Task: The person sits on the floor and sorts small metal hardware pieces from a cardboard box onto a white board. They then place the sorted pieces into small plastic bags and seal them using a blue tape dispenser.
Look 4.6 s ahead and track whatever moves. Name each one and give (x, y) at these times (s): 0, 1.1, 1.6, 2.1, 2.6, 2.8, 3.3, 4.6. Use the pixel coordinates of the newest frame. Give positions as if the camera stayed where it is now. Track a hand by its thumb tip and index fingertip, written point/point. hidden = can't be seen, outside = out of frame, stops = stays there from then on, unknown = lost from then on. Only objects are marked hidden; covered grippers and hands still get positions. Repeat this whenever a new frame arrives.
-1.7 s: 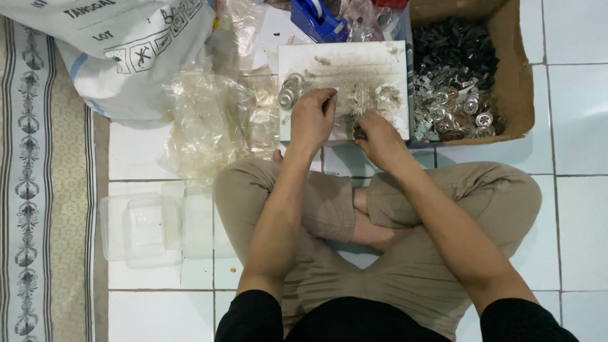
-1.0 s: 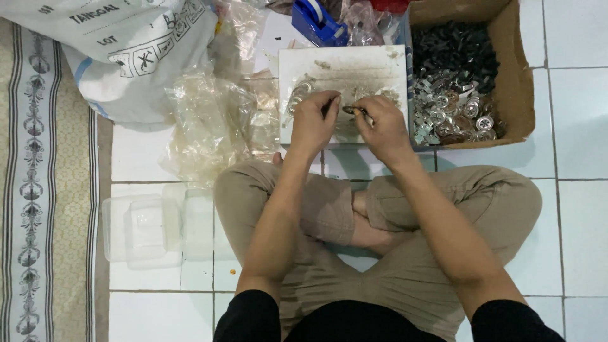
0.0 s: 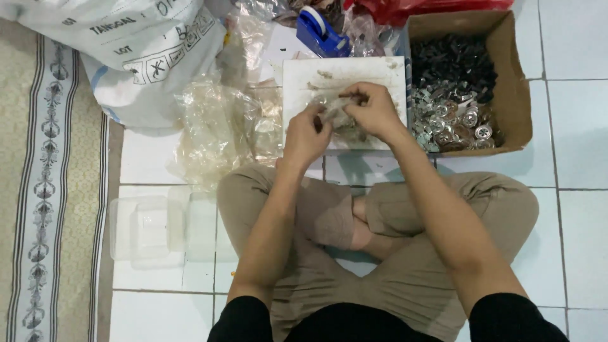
clear plastic bag of metal discs: (331, 110) (342, 96) (336, 92) stops
left hand: (330, 122)/(325, 111) (345, 110)/(350, 79) (341, 134)/(340, 131) (329, 143)/(334, 137) (332, 159)/(338, 148) (330, 151)/(337, 147) (336, 142)/(340, 137) (359, 136)/(351, 113)
right hand: (348, 110)/(341, 95) (367, 141)/(358, 130) (358, 140)/(349, 122) (359, 142)/(348, 126) (359, 160)/(348, 142) (358, 145)/(353, 145) (360, 137)/(361, 128) (358, 112)/(359, 110)

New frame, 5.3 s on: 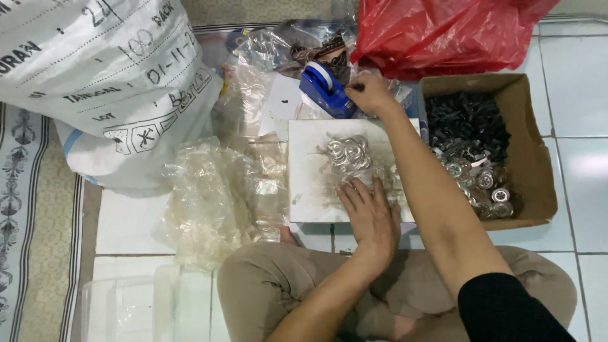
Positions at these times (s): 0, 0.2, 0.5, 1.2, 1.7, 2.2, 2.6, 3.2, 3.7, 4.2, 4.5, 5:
clear plastic bag of metal discs: (349, 158) (350, 160) (350, 159) (349, 155) (349, 155) (351, 154) (350, 150) (349, 146) (354, 152) (373, 157) (369, 162) (376, 167)
strip of clear tape: hidden hidden hidden (350, 92) (352, 96) (369, 95) (365, 145) (363, 152) hidden hidden hidden hidden
left hand: (396, 209)/(373, 180) (395, 207)/(374, 177) (394, 208)/(374, 178) (392, 207)/(373, 175) (391, 207)/(373, 176) (394, 205)/(366, 175) (395, 198)/(367, 172) (384, 201)/(367, 175) (376, 191)/(364, 174) (356, 163)/(361, 161) (335, 156)/(334, 153) (363, 169)/(348, 160)
right hand: (346, 89)/(346, 85) (345, 92)/(347, 98) (340, 89)/(348, 97) (352, 102)/(354, 91) (352, 104)/(357, 95) (372, 103)/(368, 98) (367, 152)/(365, 139) (361, 159)/(366, 146) (373, 154)/(394, 150) (387, 173)/(378, 135) (391, 163)/(397, 156) (396, 151)/(399, 144)

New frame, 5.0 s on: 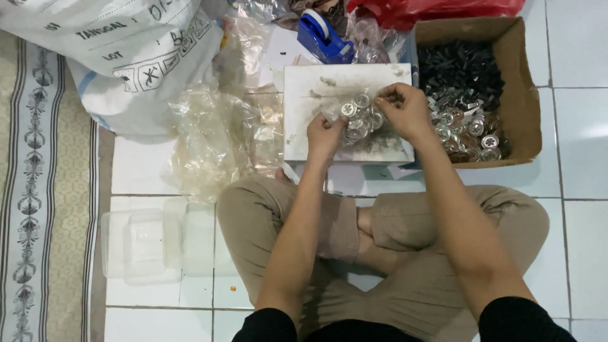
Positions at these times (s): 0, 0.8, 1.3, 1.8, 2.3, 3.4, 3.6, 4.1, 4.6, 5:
clear plastic bag of metal discs: (358, 117) (349, 119) (296, 128) (181, 241) (202, 230) hidden hidden hidden hidden hidden
handful of silver metal discs: hidden hidden hidden hidden hidden hidden hidden (460, 122) (413, 112) (348, 108)
left hand: (345, 118)/(333, 112) (333, 122)/(306, 108) (278, 135)/(281, 130) (181, 252)/(173, 241) (212, 224)/(202, 218) (429, 138)/(440, 131) (426, 140)/(439, 135) (456, 133)/(461, 128) (418, 109)/(417, 106) (346, 105)/(341, 105)
right hand: (376, 100)/(379, 92) (367, 109)/(377, 99) (322, 109)/(320, 108) (204, 206)/(200, 206) (211, 196)/(204, 189) (461, 148)/(459, 129) (453, 146)/(451, 139) (459, 135)/(459, 130) (427, 115)/(426, 114) (357, 110)/(357, 102)

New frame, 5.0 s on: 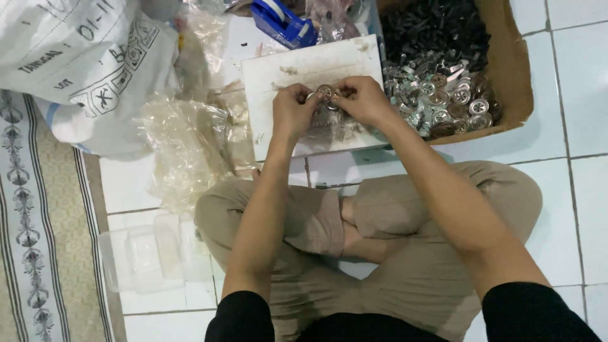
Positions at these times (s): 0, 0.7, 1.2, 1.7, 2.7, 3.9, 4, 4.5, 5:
handful of silver metal discs: (325, 97) (323, 102) (339, 103) (323, 104) stops
left hand: (319, 96)/(314, 96) (302, 105)/(301, 86) (333, 97)/(341, 81) (450, 118)/(458, 103) (470, 112)/(473, 109) (311, 101)/(308, 83) (311, 100)/(304, 80) (308, 96)/(307, 82) (413, 113)/(419, 112)
right hand: (333, 99)/(331, 90) (337, 101)/(334, 88) (421, 64)/(423, 50) (489, 111)/(487, 111) (490, 107)/(487, 114) (334, 88)/(330, 76) (336, 85)/(331, 71) (369, 61)/(360, 52) (457, 121)/(457, 118)

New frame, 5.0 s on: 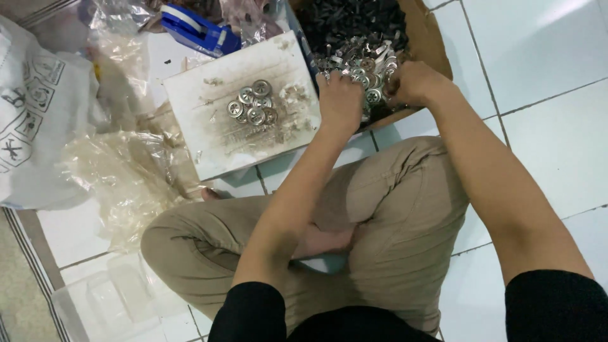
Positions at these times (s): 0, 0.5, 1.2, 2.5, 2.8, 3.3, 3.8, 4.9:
small bunch of silver metal discs: (253, 93) (253, 93) (253, 93) (251, 101) (251, 100) hidden hidden (237, 113)
a few silver metal discs: hidden hidden (393, 84) (255, 83) (254, 82) hidden hidden (247, 98)
left hand: (347, 103)/(353, 101) (374, 109)/(375, 105) (380, 110)/(381, 99) (239, 103)/(234, 99) (244, 108)/(228, 91) (254, 107)/(240, 87) (258, 101)/(241, 82) (146, 224)/(140, 210)
right hand: (389, 103)/(390, 99) (391, 101)/(389, 94) (401, 84)/(403, 84) (264, 90)/(264, 84) (261, 97)/(254, 71) (252, 114)/(245, 90) (248, 125)/(247, 90) (254, 121)/(253, 82)

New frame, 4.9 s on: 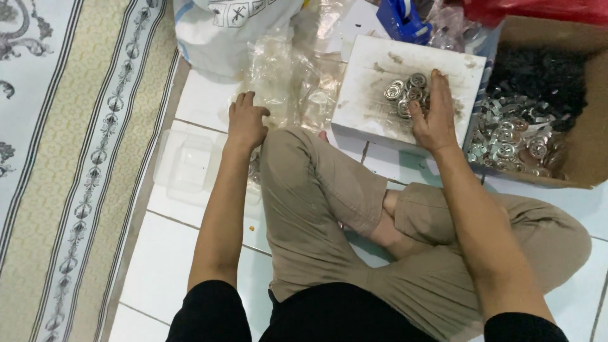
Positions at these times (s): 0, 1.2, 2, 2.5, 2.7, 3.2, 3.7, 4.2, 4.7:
empty clear plastic bag: (269, 90) (371, 59) (349, 59) (213, 11) (218, 24) (329, 42) (421, 73) (375, 108) (406, 103)
left hand: (263, 129)/(267, 115) (383, 84)/(387, 81) (343, 64)/(346, 61) (202, 48)/(198, 39) (214, 58)/(213, 52) (326, 67)/(327, 64) (392, 112)/(386, 109) (381, 118)/(379, 125) (390, 121)/(383, 110)
right hand: (409, 105)/(434, 74) (388, 113)/(409, 76) (366, 101)/(365, 97) (297, 89)/(296, 84) (280, 107)/(281, 102) (336, 100)/(351, 58) (404, 123)/(403, 119) (389, 127)/(391, 124) (398, 133)/(409, 105)

